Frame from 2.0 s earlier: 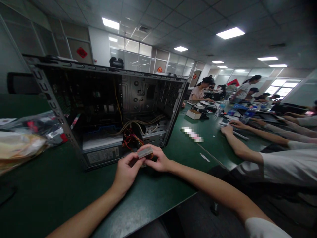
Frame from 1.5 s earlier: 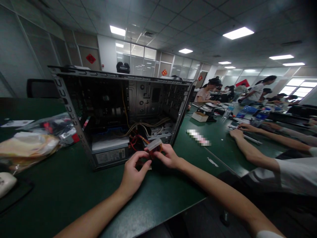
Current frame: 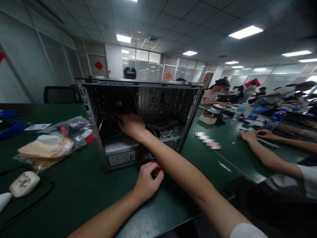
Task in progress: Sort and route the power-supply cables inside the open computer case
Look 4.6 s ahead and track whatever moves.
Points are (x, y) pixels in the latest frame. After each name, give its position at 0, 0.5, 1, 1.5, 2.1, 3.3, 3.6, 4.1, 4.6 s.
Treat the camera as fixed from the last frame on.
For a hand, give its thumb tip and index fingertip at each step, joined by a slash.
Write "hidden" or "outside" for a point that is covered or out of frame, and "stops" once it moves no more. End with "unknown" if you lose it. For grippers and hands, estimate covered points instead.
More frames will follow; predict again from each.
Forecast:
multicolored power cable bundle with white 24-pin connector: (118, 119) (114, 119) (115, 119) (120, 126) (144, 137) (147, 165) (166, 161) (160, 155) (156, 157)
left hand: (162, 171)/(164, 173) (159, 172)/(161, 171) (156, 168)/(156, 163) (137, 146)/(137, 142) (148, 148)/(156, 163) (165, 171)/(164, 176) (163, 163)/(160, 168) (159, 157)/(159, 162) (161, 161)/(161, 160)
right hand: (118, 120)/(120, 120) (113, 120)/(116, 120) (113, 119)/(117, 121) (137, 143)/(140, 144) (162, 170)/(163, 171) (166, 166)/(164, 167) (164, 170)/(160, 162) (162, 165)/(160, 168) (163, 164)/(164, 169)

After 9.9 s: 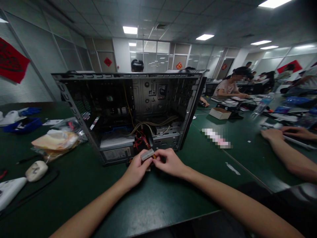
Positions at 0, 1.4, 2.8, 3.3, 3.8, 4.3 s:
multicolored power cable bundle with white 24-pin connector: (148, 155) (150, 153) (160, 146) (111, 119) (111, 115) (111, 114)
left hand: (153, 158)/(153, 159) (154, 160)/(154, 156) (149, 161)/(149, 162) (155, 173)/(155, 175) (156, 178)/(156, 177) (156, 178)/(155, 178)
right hand: (153, 160)/(154, 163) (155, 159)/(158, 163) (157, 160)/(154, 162) (113, 127)/(120, 127) (111, 119)/(117, 119) (112, 117)/(117, 118)

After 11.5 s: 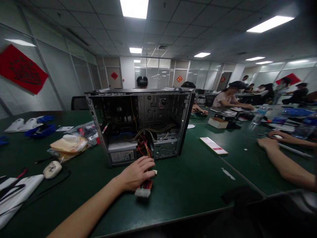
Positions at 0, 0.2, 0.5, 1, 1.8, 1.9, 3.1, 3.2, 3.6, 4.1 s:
multicolored power cable bundle with white 24-pin connector: (143, 190) (143, 172) (138, 158) (148, 151) (143, 162) (143, 164) (143, 171) (142, 171) (142, 171) (141, 163)
left hand: (152, 182)/(156, 176) (153, 171)/(150, 176) (150, 163)/(149, 164) (145, 160)/(148, 163) (143, 162)/(147, 162) (143, 165)/(146, 164) (141, 176)/(143, 168) (141, 175)/(143, 168) (143, 174)/(143, 165) (141, 166)/(142, 162)

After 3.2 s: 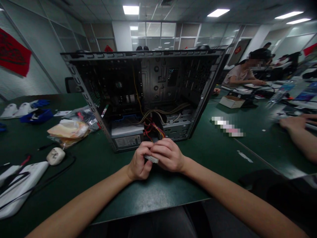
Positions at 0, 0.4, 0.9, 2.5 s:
multicolored power cable bundle with white 24-pin connector: (152, 158) (151, 158) (149, 148) (153, 155)
left hand: (151, 162)/(152, 155) (153, 161)/(152, 152) (149, 153)/(150, 148) (155, 158)/(155, 159)

